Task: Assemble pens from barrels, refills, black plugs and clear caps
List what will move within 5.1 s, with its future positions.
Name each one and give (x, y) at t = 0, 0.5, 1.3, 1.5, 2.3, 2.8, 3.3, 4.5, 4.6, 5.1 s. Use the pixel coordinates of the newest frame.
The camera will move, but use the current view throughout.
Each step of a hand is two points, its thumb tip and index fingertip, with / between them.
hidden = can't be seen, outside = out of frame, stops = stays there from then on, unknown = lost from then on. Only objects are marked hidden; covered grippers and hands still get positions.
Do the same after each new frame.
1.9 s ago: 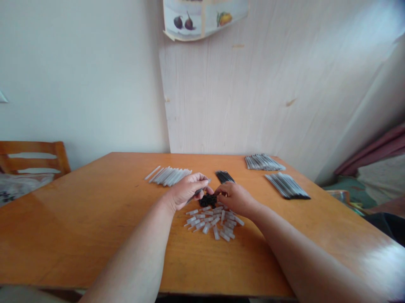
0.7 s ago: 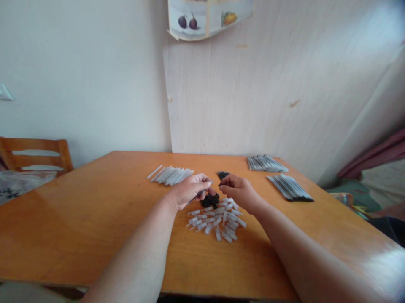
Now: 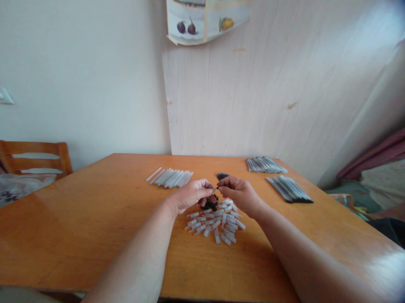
left hand: (216, 191)/(213, 193) (216, 192)/(214, 194) (217, 193)/(214, 195) (217, 195)/(215, 196) (220, 192)/(217, 195) (221, 196)/(219, 198) (220, 193)/(219, 197) (223, 198)/(216, 197) (224, 198)/(217, 197) (220, 188)/(219, 198)
right hand: (220, 189)/(219, 188) (220, 190)/(218, 189) (220, 192)/(218, 192) (219, 192)/(220, 195) (221, 188)/(222, 191) (219, 188)/(226, 199) (222, 189)/(223, 194) (222, 185)/(228, 196) (222, 185)/(228, 196) (224, 182)/(225, 190)

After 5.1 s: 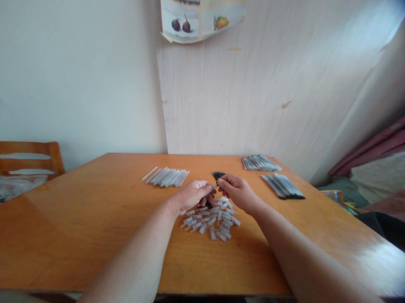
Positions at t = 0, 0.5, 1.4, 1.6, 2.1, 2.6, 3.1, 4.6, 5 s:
clear pen barrel with refill: (206, 194) (208, 195) (209, 191) (209, 191) (210, 190) (210, 189) (207, 185) (199, 178) (194, 174)
small black plug: (218, 185) (220, 184) (222, 180) (222, 179) (224, 177) (224, 177) (218, 173) (203, 160) (188, 159)
left hand: (215, 186)/(214, 195) (216, 187)/(215, 196) (215, 191)/(212, 198) (215, 192)/(211, 196) (214, 186)/(215, 196) (215, 190)/(213, 197) (212, 186)/(210, 191) (203, 177)/(203, 179) (200, 173)/(196, 175)
right hand: (219, 180)/(220, 187) (219, 179)/(222, 186) (223, 176)/(225, 185) (222, 177)/(225, 186) (225, 174)/(226, 182) (224, 175)/(226, 183) (227, 177)/(228, 183) (228, 197)/(230, 199) (218, 194)/(216, 195)

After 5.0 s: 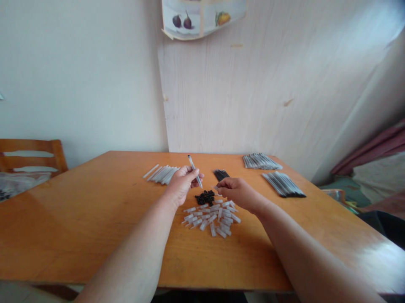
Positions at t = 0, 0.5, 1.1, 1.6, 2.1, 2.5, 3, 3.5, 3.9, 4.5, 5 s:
clear pen barrel with refill: (195, 172) (196, 171) (200, 173) (201, 174) (201, 173) (199, 172) (200, 171) (213, 165) (214, 173) (201, 170) (204, 170)
small black plug: (189, 157) (185, 158) (188, 161) (188, 162) (188, 161) (184, 160) (186, 160) (198, 153) hidden hidden hidden
clear pen cap: (217, 189) (213, 190) (212, 185) (211, 182) (212, 181) (211, 181) (212, 179) (226, 173) (226, 178) hidden hidden
left hand: (200, 170)/(197, 172) (202, 171)/(198, 171) (206, 172)/(202, 174) (206, 172)/(203, 175) (207, 172)/(203, 175) (204, 170)/(200, 173) (204, 169)/(201, 173) (202, 169)/(199, 171) (205, 176)/(206, 164) (206, 172)/(205, 171) (207, 172)/(205, 174)
right hand: (219, 191)/(216, 193) (214, 193)/(213, 197) (214, 188)/(213, 192) (215, 186)/(215, 191) (216, 186)/(214, 189) (216, 186)/(216, 185) (217, 184)/(218, 187) (226, 176)/(227, 178) (227, 180)/(228, 181) (215, 185)/(215, 186) (217, 183)/(218, 187)

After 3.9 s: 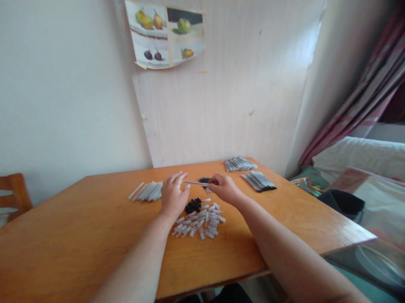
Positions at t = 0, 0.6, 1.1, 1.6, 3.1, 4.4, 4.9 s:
clear pen barrel with refill: (197, 183) (186, 182) (188, 181) (226, 159) hidden hidden hidden
left hand: (190, 187)/(189, 176) (190, 182)/(189, 182) (191, 183)/(189, 184) (190, 182)/(188, 182) (191, 183)/(189, 185) (183, 181)/(182, 183) (160, 181)/(162, 183)
right hand: (210, 186)/(211, 188) (200, 193)/(201, 194) (202, 191)/(203, 194) (234, 167)/(236, 172) (261, 186)/(262, 187) (248, 180)/(251, 188) (241, 185)/(244, 192)

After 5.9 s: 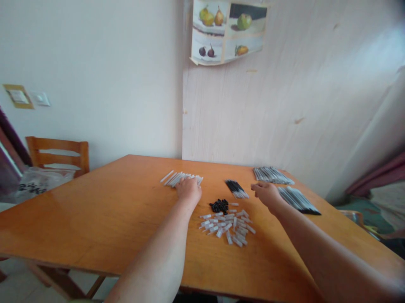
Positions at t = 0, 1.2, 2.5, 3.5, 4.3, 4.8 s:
clear empty pen barrel: hidden hidden (225, 184) (208, 178) stops
left hand: (199, 187)/(197, 186) (199, 190)/(197, 190) (218, 180)/(216, 179) (210, 173)/(209, 176) stops
right hand: (252, 187)/(252, 192) (254, 186)/(254, 194) (237, 193)/(235, 198) (251, 192)/(249, 194) stops

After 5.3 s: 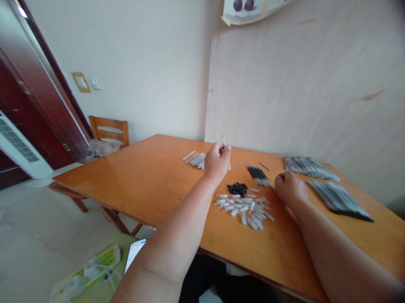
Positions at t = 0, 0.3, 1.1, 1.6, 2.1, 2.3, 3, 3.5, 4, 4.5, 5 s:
clear empty pen barrel: (225, 150) (242, 142) (244, 146) (221, 153) (229, 169) (231, 170) (233, 171) (233, 172) (237, 173) stops
black ink refill: (268, 170) (270, 168) (272, 168) (278, 170) (267, 173) (264, 172) (261, 170) (257, 172) (245, 173) (243, 173) (242, 171)
left hand: (232, 146)/(229, 152) (248, 145)/(245, 150) (248, 149)/(243, 154) (223, 155)/(223, 156) (237, 169)/(229, 175) (238, 170)/(230, 176) (239, 172)/(235, 175) (241, 175)/(238, 177) (244, 176)/(243, 176) (247, 175)/(245, 179) (247, 171)/(244, 177)
right hand: (278, 178)/(277, 180) (281, 176)/(280, 176) (290, 174)/(286, 168) (286, 171)/(285, 167) (283, 170)/(284, 169) (282, 170)/(283, 169) (281, 170)/(282, 167) (275, 171)/(275, 170) (266, 171)/(268, 174) (256, 176)/(252, 172) (256, 178)/(249, 168)

